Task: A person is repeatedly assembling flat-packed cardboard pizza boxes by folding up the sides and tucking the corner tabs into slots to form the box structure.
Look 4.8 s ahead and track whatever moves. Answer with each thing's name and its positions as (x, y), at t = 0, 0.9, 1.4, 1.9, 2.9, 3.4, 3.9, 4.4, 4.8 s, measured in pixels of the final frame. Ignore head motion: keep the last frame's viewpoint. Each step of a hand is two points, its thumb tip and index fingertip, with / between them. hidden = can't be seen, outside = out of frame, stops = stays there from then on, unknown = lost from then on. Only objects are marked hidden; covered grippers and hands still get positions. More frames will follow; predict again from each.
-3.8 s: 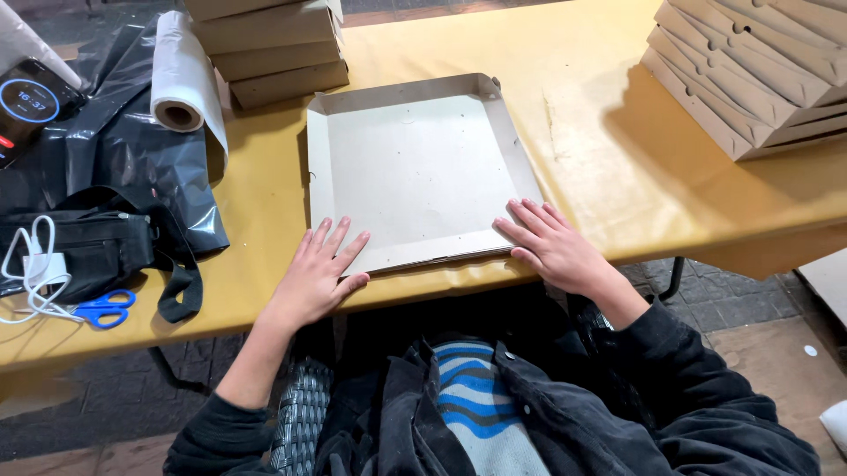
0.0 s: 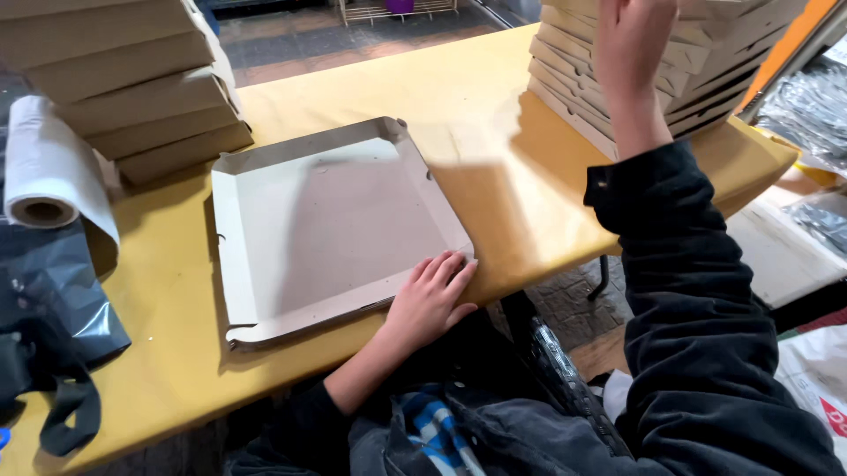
left hand: (475, 308)/(474, 265) (459, 307)/(462, 302) (437, 252)/(437, 240) (429, 245)/(433, 230) (239, 297)/(259, 284) (243, 299)/(268, 288) (252, 297)/(270, 295) (254, 297)/(270, 302) (253, 300)/(258, 300)
right hand: outside/(592, 2) (418, 251)/(414, 246) (445, 234)/(435, 225) (442, 237)/(432, 222) (370, 285)/(361, 280) (322, 309)/(317, 302) (323, 306)/(316, 307) (323, 307)/(318, 304) (325, 305)/(323, 306)

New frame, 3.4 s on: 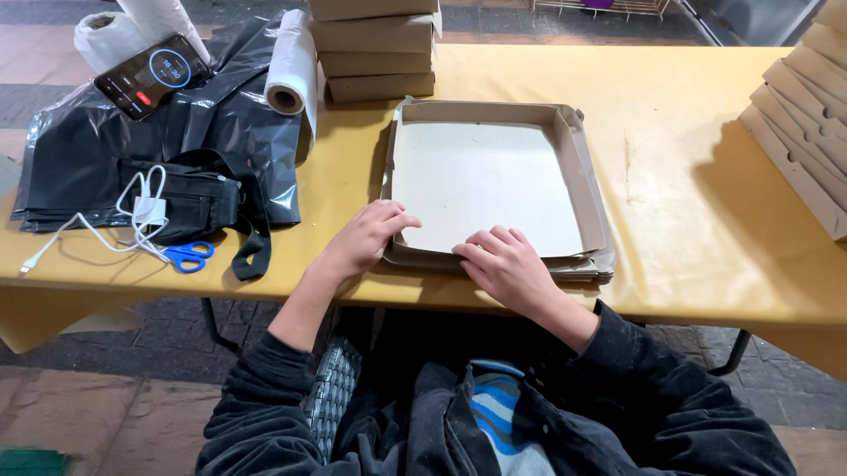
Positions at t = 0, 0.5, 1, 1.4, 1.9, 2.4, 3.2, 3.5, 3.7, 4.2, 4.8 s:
brown cardboard pizza box tray with white inside: (487, 185) (489, 186) (490, 186) (492, 185) (493, 183) (492, 186) (506, 207) (513, 199) (517, 194) (526, 205) (528, 210)
left hand: (395, 224)/(418, 223) (401, 226)/(415, 231) (402, 226)/(413, 236) (404, 228)/(408, 230) (408, 227)/(411, 234) (413, 231)/(419, 232) (390, 209)/(403, 196) (402, 229)/(398, 223) (416, 263)/(413, 253) (434, 270)/(438, 267) (454, 279)/(461, 280)
right hand: (462, 259)/(460, 251) (463, 256)/(457, 255) (462, 257)/(458, 253) (464, 257)/(462, 257) (468, 254)/(458, 248) (469, 256)/(457, 253) (527, 273)/(511, 274) (609, 235)/(603, 240) (643, 215)/(642, 216) (668, 212)/(659, 185) (565, 329)/(536, 297)

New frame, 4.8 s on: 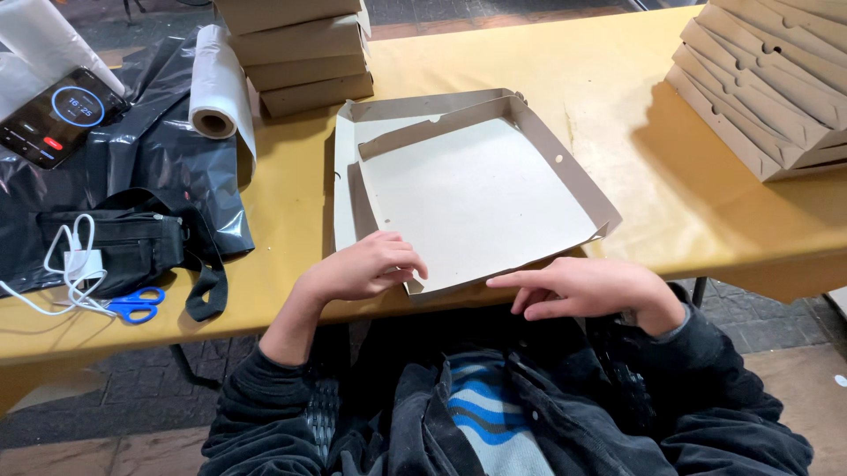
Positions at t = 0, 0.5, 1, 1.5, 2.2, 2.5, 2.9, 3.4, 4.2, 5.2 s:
brown cardboard pizza box tray with white inside: (476, 198) (475, 205) (476, 203) (459, 184) (435, 169) (436, 169) (453, 174) (457, 174) (452, 185) (455, 184)
left hand: (416, 280)/(422, 278) (423, 275)/(427, 274) (358, 222)/(374, 221) (396, 241)/(389, 238) (316, 213)/(339, 221) (310, 211)/(327, 219) (349, 233)/(355, 239) (358, 233)/(367, 233) (388, 247)/(406, 243) (382, 248)/(395, 252)
right hand: (529, 311)/(497, 284) (520, 286)/(501, 265) (520, 277)/(507, 266) (537, 222)/(533, 217) (530, 208)/(532, 178) (534, 205)/(534, 178) (553, 182)/(550, 159) (571, 176)/(562, 154) (564, 203)/(556, 177) (575, 194)/(561, 173)

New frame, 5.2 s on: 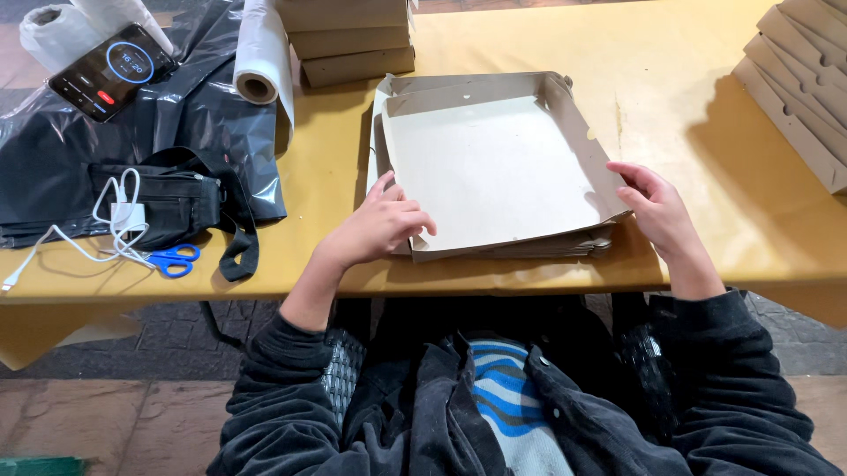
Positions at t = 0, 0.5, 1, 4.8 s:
left hand: (413, 229)/(426, 235) (420, 243)/(424, 241) (412, 235)/(409, 239) (534, 252)/(537, 223)
right hand: (621, 190)/(609, 166) (613, 194)/(608, 165) (606, 213)/(609, 166) unknown

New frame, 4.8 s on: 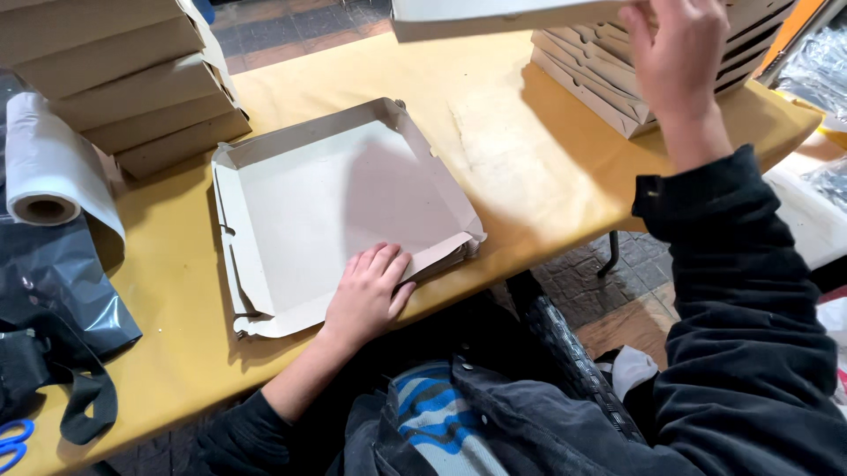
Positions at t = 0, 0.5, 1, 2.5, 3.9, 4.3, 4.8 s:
brown cardboard pizza box tray with white inside: hidden (536, 89) (530, 100) (501, 117) (513, 110) (514, 86) (508, 96)
brown cardboard pizza box tray with notched sides: hidden (536, 96) (530, 108) (501, 124) (512, 125) (508, 101) (503, 108)
left hand: (413, 286)/(406, 258) (413, 288)/(407, 259) (412, 287)/(407, 258) (413, 290)/(409, 259) (436, 281)/(433, 246) (464, 255)/(458, 215) (507, 198)/(501, 136)

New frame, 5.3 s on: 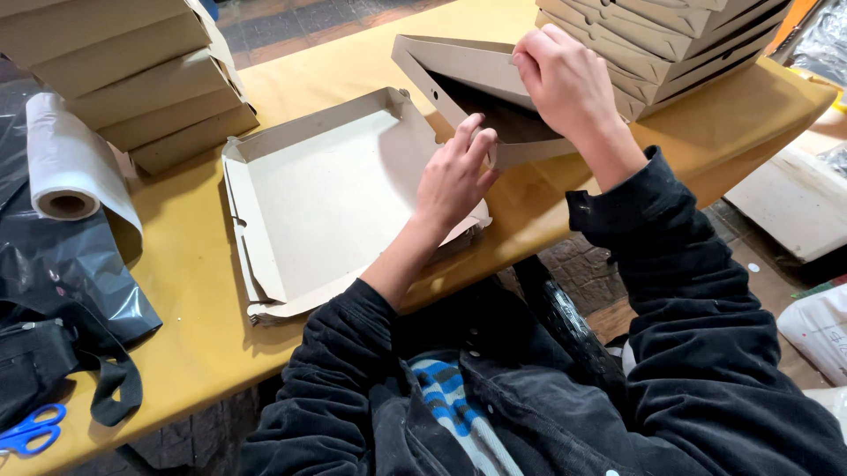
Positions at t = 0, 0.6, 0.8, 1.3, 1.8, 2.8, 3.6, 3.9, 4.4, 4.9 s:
brown cardboard pizza box tray with white inside: (510, 77) (510, 77) (522, 33) (432, 62) (326, 175) (333, 200) (329, 200) (322, 204) (321, 207) (330, 203)
brown cardboard pizza box tray with notched sides: (503, 111) (505, 117) (505, 116) (532, 123) stops
left hand: (498, 168)/(490, 143) (478, 172)/(477, 142) (494, 188)/(485, 164) (506, 213)/(500, 174) (465, 253)/(468, 231) (434, 218)/(436, 205) (424, 224)/(418, 212) (320, 233)/(323, 227) (248, 283)/(264, 283) (277, 280)/(286, 280)
right hand: (521, 54)/(524, 64) (495, 92)/(500, 66) (533, 50)/(542, 22) (467, 128)/(485, 120) (430, 207)/(446, 198) (448, 210)/(443, 197) (471, 201)/(452, 186) (441, 207)/(421, 200) (306, 302)/(295, 293) (293, 309)/(290, 302)

